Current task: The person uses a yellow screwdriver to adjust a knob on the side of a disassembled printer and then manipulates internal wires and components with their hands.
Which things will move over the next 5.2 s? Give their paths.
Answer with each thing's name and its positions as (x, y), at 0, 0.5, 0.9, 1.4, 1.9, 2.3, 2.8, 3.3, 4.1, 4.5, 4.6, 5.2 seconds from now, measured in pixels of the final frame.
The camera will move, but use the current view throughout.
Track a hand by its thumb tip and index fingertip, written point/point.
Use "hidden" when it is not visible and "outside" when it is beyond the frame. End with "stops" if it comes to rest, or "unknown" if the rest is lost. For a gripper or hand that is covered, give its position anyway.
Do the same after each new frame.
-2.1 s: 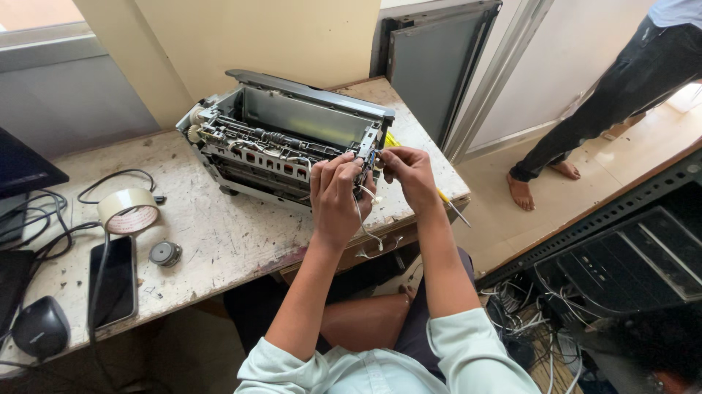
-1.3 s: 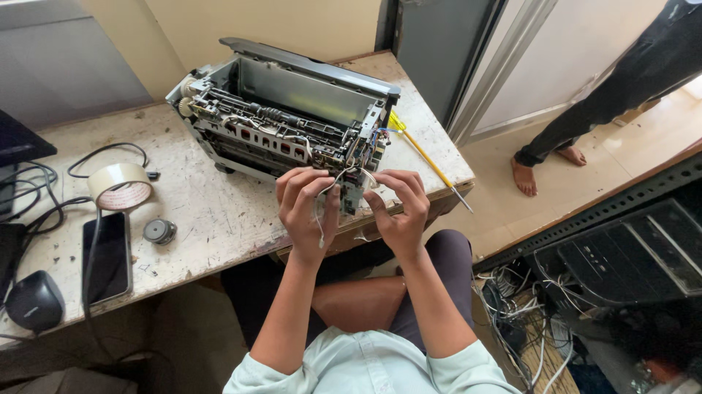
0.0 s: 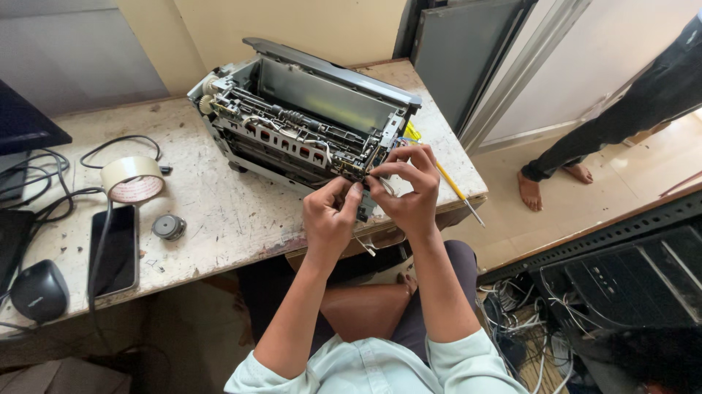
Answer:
left hand: (358, 186)/(355, 199) (357, 183)/(357, 196) (354, 179)/(353, 184) (340, 173)/(336, 184) (338, 177)/(335, 193) (337, 177)/(334, 188) (333, 173)/(324, 183) (329, 173)/(323, 180) (328, 168)/(324, 175) (326, 177)/(326, 173) (327, 178)/(325, 174) (322, 176)/(335, 120)
right hand: (373, 179)/(376, 170) (370, 181)/(367, 167) (369, 182)/(368, 166) (362, 180)/(365, 166) (355, 179)/(368, 171) (352, 182)/(368, 169) (351, 181)/(370, 169) (348, 180)/(369, 170) (347, 181)/(369, 168) (341, 175)/(371, 167) stops

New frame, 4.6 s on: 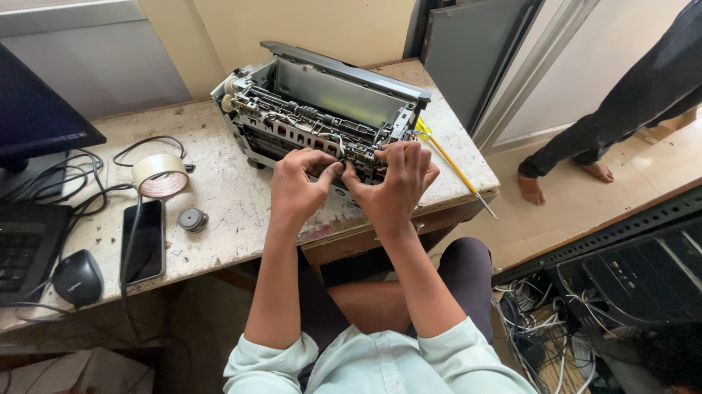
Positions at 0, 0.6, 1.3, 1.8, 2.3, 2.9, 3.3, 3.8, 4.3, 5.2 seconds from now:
left hand: (337, 167)/(335, 164) (332, 166)/(344, 109) (331, 164)/(343, 117) (333, 161)/(341, 117) (339, 169)/(332, 138) (340, 186)/(351, 183) (344, 182)/(346, 180) (345, 180)/(354, 177) stops
right hand: (351, 164)/(380, 154) (346, 165)/(375, 156) (387, 168)/(392, 158) (365, 176)/(383, 164) (407, 198)/(413, 188) (401, 156)/(405, 159) stops

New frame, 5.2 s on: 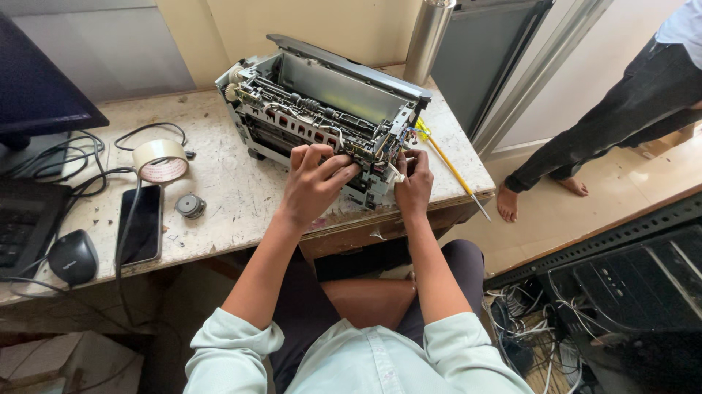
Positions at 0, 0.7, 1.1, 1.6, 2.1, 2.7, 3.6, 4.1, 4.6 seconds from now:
disassembled printer: (321, 115) (321, 115) (321, 115) (321, 115) (321, 115) (326, 113) (323, 102) (317, 99) (306, 109)
stainless steel water bottle: (428, 38) (428, 38) (428, 38) (428, 38) (428, 38) (428, 38) (430, 23) (477, 4) (431, 190)
left hand: (350, 171)/(356, 168) (353, 179)/(355, 173) (352, 186)/(354, 176) (349, 166)/(335, 136) (364, 133)/(360, 113) (353, 138)/(360, 126) (328, 129)/(342, 121) (323, 123)/(339, 116) (412, 203)/(435, 168)
right hand: (401, 152)/(405, 157) (401, 153)/(405, 158) (401, 155)/(405, 160) (403, 153)/(406, 158) (405, 153)/(406, 157) (411, 151)/(408, 155) (414, 25)/(462, 6) (464, 9)/outside (410, 217)/(436, 165)

